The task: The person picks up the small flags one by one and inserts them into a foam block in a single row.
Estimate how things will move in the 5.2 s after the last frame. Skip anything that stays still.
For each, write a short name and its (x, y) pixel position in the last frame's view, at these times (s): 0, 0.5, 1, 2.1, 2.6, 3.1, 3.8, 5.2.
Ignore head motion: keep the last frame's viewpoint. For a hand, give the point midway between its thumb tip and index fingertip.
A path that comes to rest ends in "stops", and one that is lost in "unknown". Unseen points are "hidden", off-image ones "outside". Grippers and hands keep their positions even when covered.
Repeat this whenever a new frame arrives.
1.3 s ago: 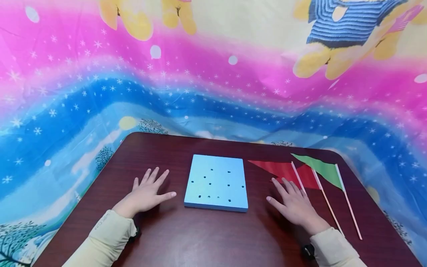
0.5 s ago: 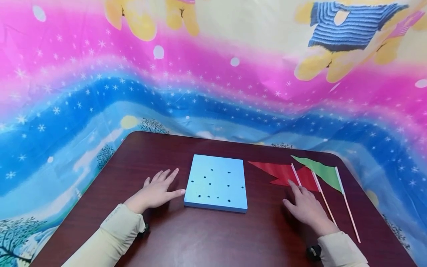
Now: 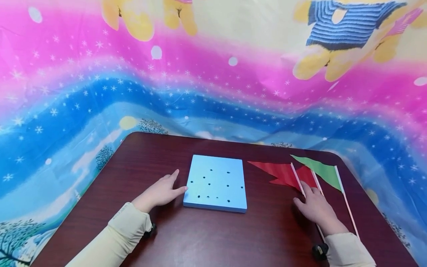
red pennant flag on a stick: (286, 173) (286, 173) (286, 173) (285, 173) (287, 172) (285, 168) (286, 152) (276, 137)
left hand: (183, 180) (189, 184) (192, 185) stops
right hand: (302, 191) (308, 193) (311, 200) (311, 204) (314, 205) (313, 199) (299, 188) (270, 171)

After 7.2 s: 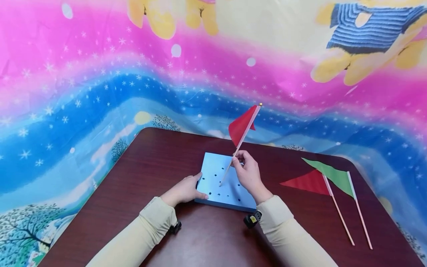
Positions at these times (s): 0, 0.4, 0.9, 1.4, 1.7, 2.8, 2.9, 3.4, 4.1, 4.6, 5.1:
red pennant flag on a stick: (241, 128) (236, 125) (226, 124) (221, 125) (210, 127) (206, 134) (205, 133) (203, 133) (195, 123) stops
right hand: (235, 158) (227, 155) (220, 154) (216, 154) (211, 157) (208, 160) (208, 160) (207, 159) (211, 160) (219, 161) (235, 163)

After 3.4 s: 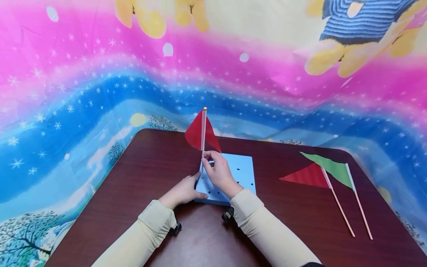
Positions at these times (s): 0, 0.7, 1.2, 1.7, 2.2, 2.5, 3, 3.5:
red pennant flag on a stick: (199, 132) (190, 123) stops
right hand: (204, 159) (208, 159) (216, 159) (233, 161) (251, 162) (262, 163) (280, 165) (307, 170)

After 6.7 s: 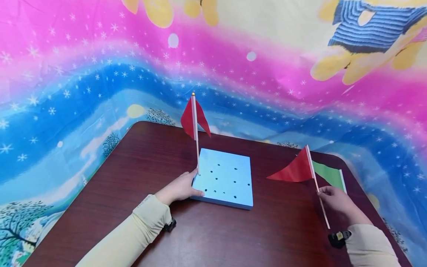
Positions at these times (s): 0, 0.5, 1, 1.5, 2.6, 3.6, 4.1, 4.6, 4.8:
red pennant flag on a stick: hidden (300, 155) (298, 137) (293, 128) (266, 124) (243, 123) (236, 122) (227, 126) (223, 127)

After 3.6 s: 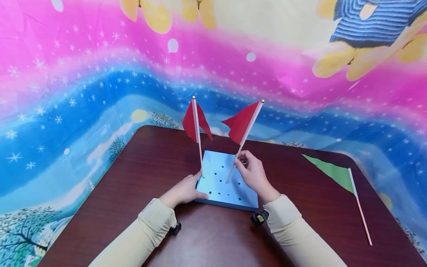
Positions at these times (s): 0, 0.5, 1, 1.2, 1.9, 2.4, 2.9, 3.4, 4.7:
red pennant flag on a stick: (244, 124) (238, 124) (229, 128) (225, 129) (226, 130) (217, 124) stops
right hand: (237, 160) (232, 159) (227, 162) (226, 163) (227, 165) (233, 167) (249, 170) (265, 172) (312, 184)

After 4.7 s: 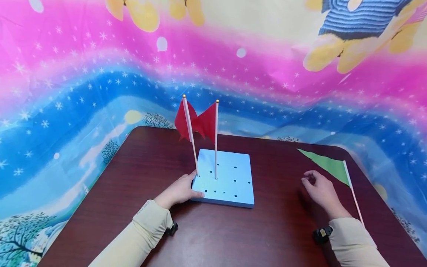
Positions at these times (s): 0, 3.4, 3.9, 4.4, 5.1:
green pennant flag on a stick: (336, 168) hidden hidden hidden (310, 132)

